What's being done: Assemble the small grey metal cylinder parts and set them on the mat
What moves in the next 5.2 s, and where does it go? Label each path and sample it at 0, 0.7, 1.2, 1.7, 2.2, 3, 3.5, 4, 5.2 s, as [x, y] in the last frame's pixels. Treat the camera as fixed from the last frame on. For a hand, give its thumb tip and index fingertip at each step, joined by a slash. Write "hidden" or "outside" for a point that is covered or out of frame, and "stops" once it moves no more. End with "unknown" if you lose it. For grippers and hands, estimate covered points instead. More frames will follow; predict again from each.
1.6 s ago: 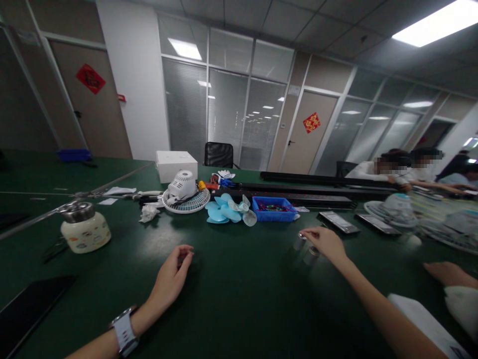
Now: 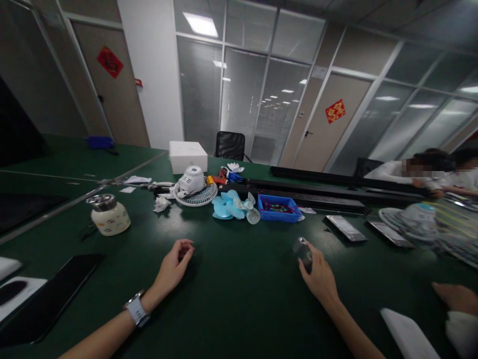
grey metal cylinder: [305, 258] [311, 258] [249, 260] [234, 260] [232, 260] [232, 259] [232, 256] [241, 246] [241, 249]
left hand: [193, 248]/[192, 244] [184, 249]/[184, 246] [206, 260]/[209, 254] [224, 269]/[239, 258] [228, 257]/[236, 254] [210, 261]/[213, 249] [204, 242]/[207, 239] [204, 244]/[207, 241] [206, 246]/[209, 243]
right hand: [302, 259]/[306, 242] [304, 261]/[312, 251] [244, 269]/[246, 257] [230, 273]/[231, 263] [228, 273]/[229, 258] [228, 273]/[229, 255] [229, 267]/[229, 253] [243, 243]/[236, 245] [237, 256]/[238, 248]

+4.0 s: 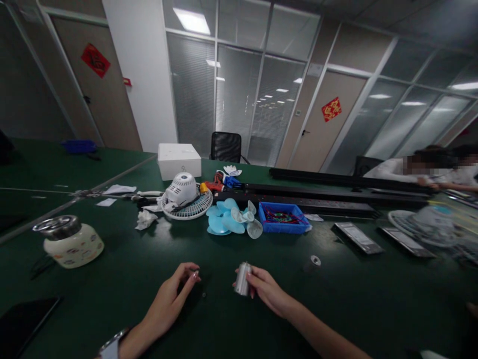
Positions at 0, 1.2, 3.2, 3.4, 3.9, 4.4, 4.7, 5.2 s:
grey metal cylinder: [243, 278] [242, 281] [327, 293] stops
tiny dark metal insert: [203, 294] [203, 294] [203, 294] [203, 294] [228, 303] hidden hidden hidden
left hand: [195, 276]/[199, 269] [198, 278]/[202, 272] [181, 269]/[186, 269] [179, 270]/[185, 270] [179, 271]/[185, 273] [182, 272]/[187, 273] stops
right hand: [245, 273]/[236, 272] [237, 290]/[238, 276] [319, 300]/[333, 282] [262, 316]/[257, 296] [231, 306]/[227, 301] [335, 291]/[324, 277] [334, 291]/[324, 276] [307, 265]/[307, 249]

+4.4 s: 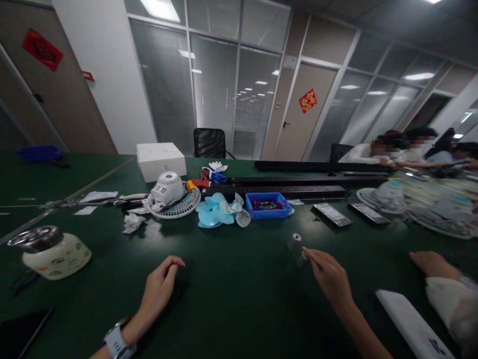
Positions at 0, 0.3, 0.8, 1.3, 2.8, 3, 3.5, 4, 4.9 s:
grey metal cylinder: [294, 241] [294, 241] [295, 238] [257, 253] [212, 279] [213, 276] [213, 275] [226, 272] [227, 267]
tiny dark metal insert: hidden hidden hidden hidden hidden [205, 265] [201, 276] stops
left hand: [178, 264]/[182, 265] [179, 264]/[184, 267] [179, 265]/[184, 267] [185, 266]/[189, 265] [208, 272]/[213, 272] [200, 267]/[204, 266] [199, 277]/[202, 276] [181, 258]/[184, 255] [182, 261]/[186, 259]
right hand: [312, 259]/[304, 249] [312, 259]/[304, 249] [291, 242]/[290, 229] [254, 262]/[249, 246] [207, 291]/[207, 272] [206, 293]/[207, 272] [206, 291]/[207, 270] [221, 276]/[221, 261] [225, 270]/[226, 251]

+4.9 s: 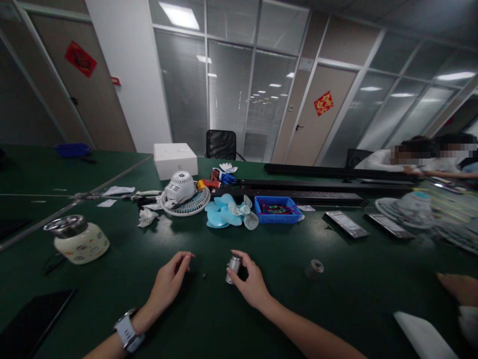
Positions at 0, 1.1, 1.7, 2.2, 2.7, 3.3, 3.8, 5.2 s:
grey metal cylinder: [233, 269] [296, 241] [296, 245] stops
right hand: [231, 271]/[232, 253] [293, 244]/[292, 236] [270, 245]/[267, 237] [202, 278]/[192, 279] [291, 233]/[283, 230] [298, 237]/[291, 236] [301, 238]/[293, 237] [305, 274]/[303, 260]

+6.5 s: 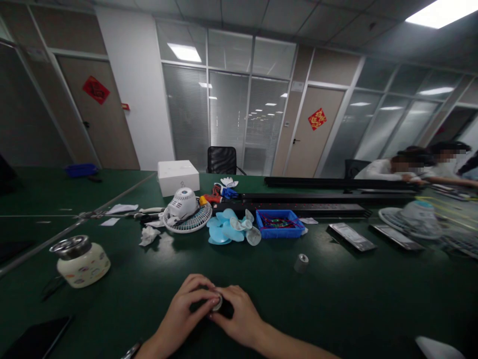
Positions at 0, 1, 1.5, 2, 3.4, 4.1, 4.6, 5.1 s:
grey metal cylinder: [217, 302] [231, 289] [235, 278] [240, 276] [239, 272] [294, 282] [317, 281] [317, 281]
left hand: [214, 301]/[220, 299] [203, 296]/[205, 295] [202, 295]/[206, 291] [199, 286]/[203, 291] [199, 286]/[202, 293] [197, 285]/[200, 283] [194, 282]/[197, 278] [193, 281]/[195, 277]
right hand: [210, 320]/[208, 296] [228, 293]/[223, 282] [238, 271]/[230, 272] [242, 262]/[229, 275] [242, 262]/[230, 268] [290, 287]/[287, 274] [313, 286]/[327, 265] [195, 303]/[196, 295]

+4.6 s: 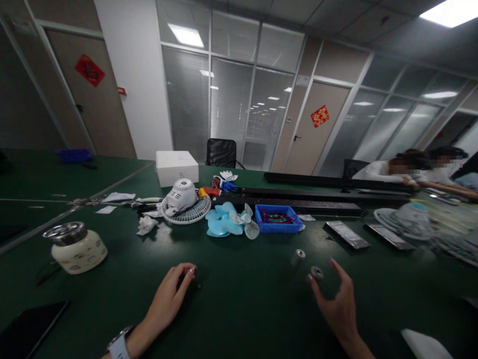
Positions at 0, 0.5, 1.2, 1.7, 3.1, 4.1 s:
grey metal cylinder: [299, 257] [299, 257] [299, 257] [299, 257] [221, 282] [218, 293]
left hand: [192, 272]/[195, 268] [191, 271]/[193, 267] [193, 272]/[194, 267] [194, 272]/[194, 268] [210, 300]/[226, 284] [206, 286]/[204, 292]
right hand: [309, 280]/[324, 260] [192, 292]/[193, 285] [316, 269]/[315, 266] [316, 270]/[314, 263] [219, 299]/[215, 275] [209, 312]/[211, 283]

